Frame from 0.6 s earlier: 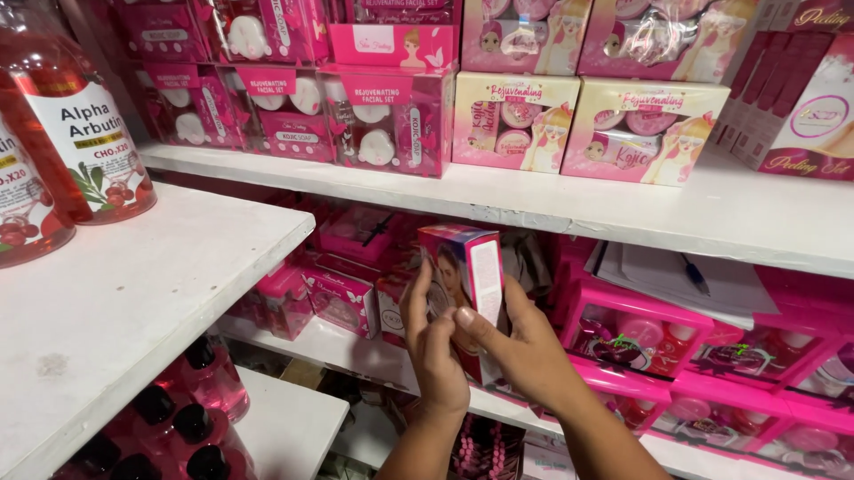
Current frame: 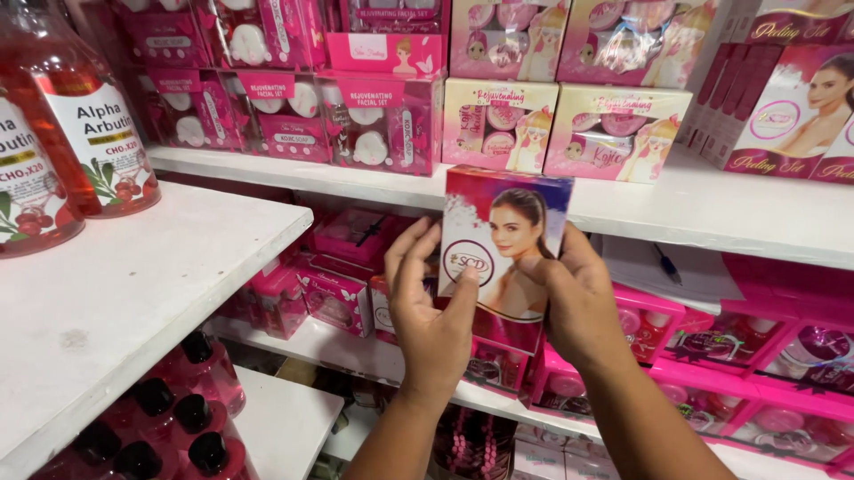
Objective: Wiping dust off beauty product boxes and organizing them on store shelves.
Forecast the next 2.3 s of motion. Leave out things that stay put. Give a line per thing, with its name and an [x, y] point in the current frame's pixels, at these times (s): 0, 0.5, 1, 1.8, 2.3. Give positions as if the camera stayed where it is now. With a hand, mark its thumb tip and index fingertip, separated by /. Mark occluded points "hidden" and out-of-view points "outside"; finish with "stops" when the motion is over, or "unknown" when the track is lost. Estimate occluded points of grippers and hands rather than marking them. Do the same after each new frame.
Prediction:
SCD peeling set box with woman's portrait: [502, 256] [612, 211] [772, 143] outside outside
left hand: [468, 268]/[437, 227] [569, 232]/[533, 178] [734, 165]/[691, 80] outside outside
right hand: [531, 261]/[525, 224] [662, 188]/[632, 169] [847, 100]/[792, 99] outside outside

